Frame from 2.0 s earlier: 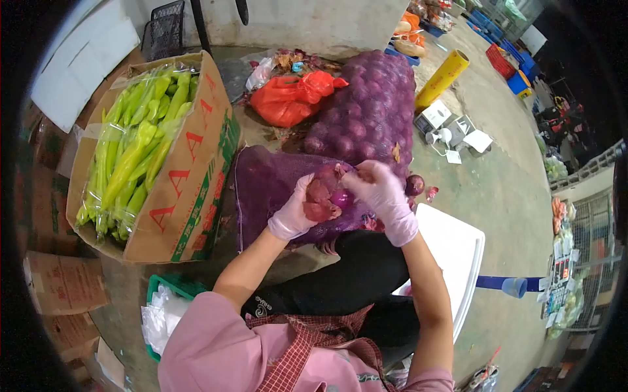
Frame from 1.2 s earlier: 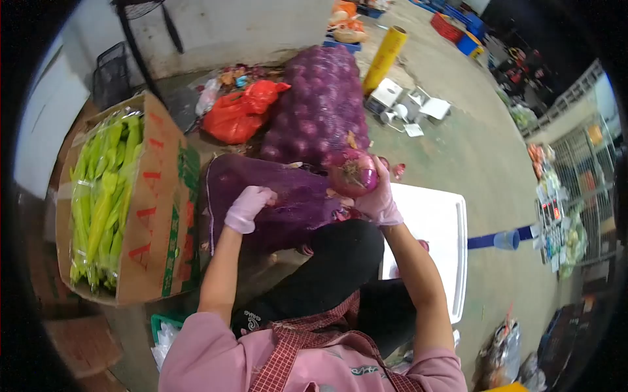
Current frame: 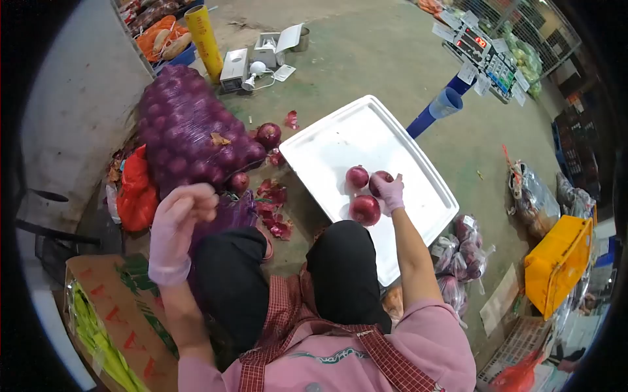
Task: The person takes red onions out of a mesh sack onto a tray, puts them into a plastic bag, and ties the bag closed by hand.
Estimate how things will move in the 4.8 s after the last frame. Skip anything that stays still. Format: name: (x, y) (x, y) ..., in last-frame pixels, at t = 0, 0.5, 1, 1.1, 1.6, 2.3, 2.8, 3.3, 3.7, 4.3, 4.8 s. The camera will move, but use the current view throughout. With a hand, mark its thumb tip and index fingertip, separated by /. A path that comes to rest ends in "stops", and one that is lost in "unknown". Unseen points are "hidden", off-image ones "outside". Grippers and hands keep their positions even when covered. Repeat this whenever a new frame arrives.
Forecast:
left hand: (186, 198)/(204, 193) (308, 165)/(306, 170) (280, 174)/(279, 166) (288, 173)/(287, 166) (294, 167)/(295, 161) (290, 168)/(291, 165) (278, 170)/(280, 167) (282, 158)/(283, 158) (285, 164)/(284, 163) (285, 167)/(282, 167) (249, 156)/(254, 156)
right hand: (374, 176)/(396, 175) (215, 357)/(201, 325) outside/(219, 391) outside outside/(205, 387) outside/(185, 380) (237, 380)/(190, 359) (355, 288)/(320, 294) (385, 273)/(354, 279) (441, 234)/(426, 234) (377, 195)/(373, 195)

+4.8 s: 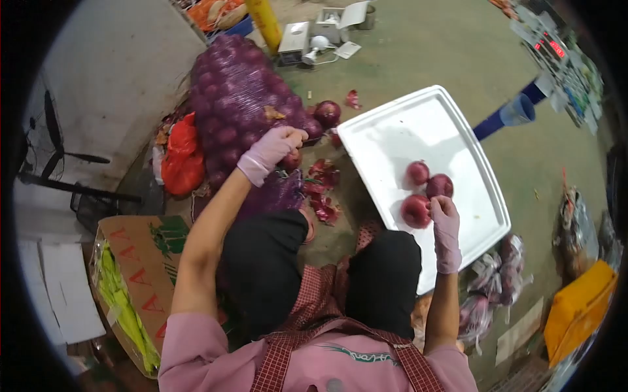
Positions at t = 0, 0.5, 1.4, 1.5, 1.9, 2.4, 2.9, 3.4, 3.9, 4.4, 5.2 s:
small red onion: (417, 173) (417, 173) (346, 186) (343, 187) (339, 191) (328, 180) (322, 184) (302, 153) (302, 153) (302, 153) (309, 159)
small red onion: (291, 159) (291, 159) (300, 164) (307, 165) (315, 167) (316, 166) (302, 172) (303, 178) (326, 191) (328, 193) (325, 187)
left hand: (301, 137)/(307, 137) (249, 210)/(246, 210) (303, 160)/(296, 157) (308, 162)/(308, 157) (315, 166)/(316, 158) (306, 157)/(320, 156) (288, 160)/(309, 169) (288, 166)/(309, 175) (262, 198)/(250, 189) (258, 211)/(246, 211) (312, 164)/(307, 148)
right hand: (434, 201)/(430, 200) (418, 176)/(421, 169) (343, 176)/(341, 180) (344, 177)/(340, 182) (334, 183)/(337, 183) (332, 178)/(324, 179) (331, 172)/(321, 181) (314, 182)/(321, 177) (320, 190)/(326, 186) (319, 193)/(327, 188) (315, 189)/(325, 180)

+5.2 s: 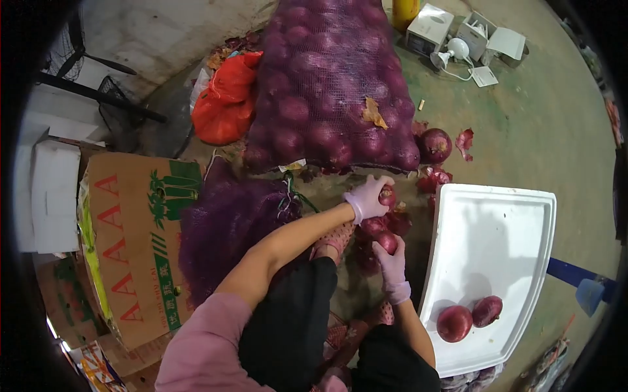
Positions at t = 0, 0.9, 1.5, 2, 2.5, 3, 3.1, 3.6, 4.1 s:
small red onion: (386, 196) (374, 214) (427, 237) (468, 287) (464, 288) (462, 292) (460, 288) (453, 268) (452, 266)
small red onion: (386, 243) (396, 244) (436, 265) (480, 293) stops
left hand: (387, 207)/(391, 182) (375, 193)/(387, 202) (432, 245)/(436, 219) (460, 301)/(477, 271) (453, 291)/(470, 254) outside/(488, 379) outside outside outside
right hand: (374, 244)/(390, 233) (421, 238)/(398, 230) (452, 270)/(445, 254) (481, 296)/(496, 291) (503, 326)/(505, 325) (463, 330)/(473, 321) (461, 322)/(474, 311) (460, 289)/(462, 280) (458, 286)/(461, 278)

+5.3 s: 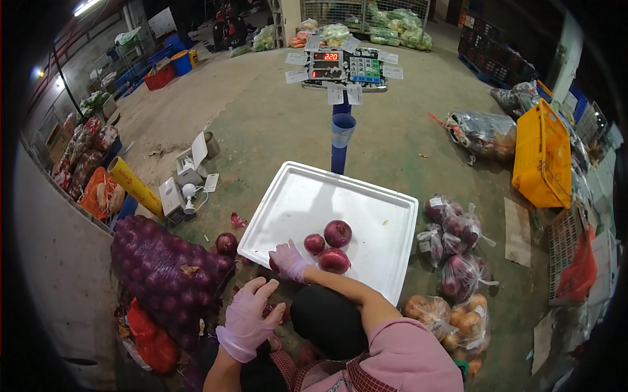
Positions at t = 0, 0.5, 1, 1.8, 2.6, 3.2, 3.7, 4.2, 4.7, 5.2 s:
small red onion: (278, 262) (280, 263) (263, 265) (219, 269) (225, 328) hidden hidden hidden hidden hidden
left hand: (283, 307)/(274, 284) (283, 308)/(274, 285) (283, 310)/(274, 286) (218, 264)/(217, 250) (225, 316)/(219, 318) (210, 308)/(211, 311) (221, 270)/(222, 271) (273, 244)/(275, 244) (264, 255)/(262, 255) (279, 254)/(274, 251)

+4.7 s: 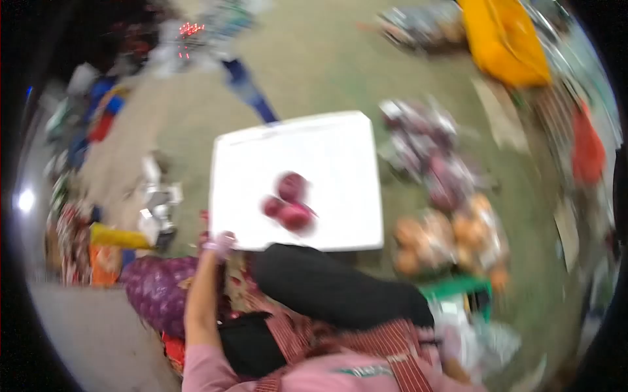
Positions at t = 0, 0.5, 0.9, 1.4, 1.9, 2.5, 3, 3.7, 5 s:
large red onion: (296, 217) (296, 217) (296, 217) (296, 217) (296, 217) (296, 217) (296, 217) (282, 216) (259, 221)
clear plastic bag: hidden hidden (458, 335) (471, 287) (271, 179) (199, 228) (229, 223) (242, 236) (271, 222)
left hand: (233, 238)/(233, 238) (241, 232)/(238, 230) (236, 231)/(233, 231) (261, 208)/(267, 205) (282, 199)/(268, 175) (212, 219)/(214, 222) (211, 251)/(212, 257) (219, 238)/(220, 240) (240, 225)/(246, 228)
right hand: (445, 332)/(445, 330) (446, 325)/(453, 318) (456, 359)/(459, 357) (493, 255)/(487, 254) (284, 150)/(284, 152) (209, 223)/(216, 221) (237, 183)/(236, 184) (278, 226)/(279, 203) (259, 205)/(259, 199)

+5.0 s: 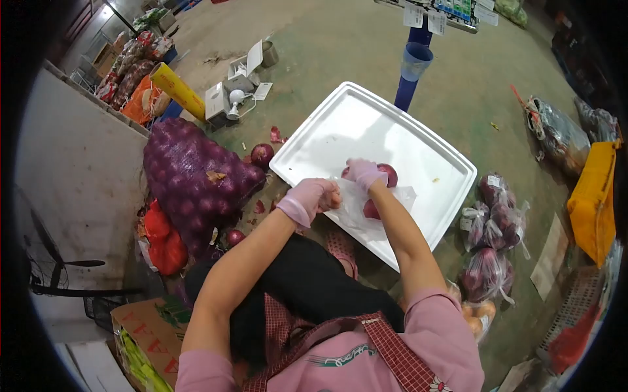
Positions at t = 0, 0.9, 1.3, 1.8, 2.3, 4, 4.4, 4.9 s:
large dark red onion: (387, 175) (378, 174) (397, 177) (346, 210) (363, 210) hidden hidden hidden
large red onion: (373, 209) (373, 209) (373, 209) (377, 213) hidden hidden (401, 207) hidden
small red onion: (348, 173) (356, 193) (356, 193) (358, 191) hidden hidden hidden hidden
clear plastic bag: (365, 206) (365, 204) (368, 204) (364, 203) (371, 208) (401, 209) (400, 208) (395, 212)
left hand: (335, 184)/(338, 191) (343, 180)/(349, 185) (347, 176)/(353, 181) (350, 177)/(349, 171) (373, 193)/(386, 177) (405, 203)/(403, 206) (406, 187)/(408, 198) (401, 193)/(406, 189)
right hand: (350, 172)/(351, 166) (369, 179)/(383, 165) (417, 165)/(395, 159) (399, 197)/(408, 198) (372, 190)/(380, 182) (405, 186)/(403, 181) (412, 189)/(411, 188) (407, 184)/(399, 185)

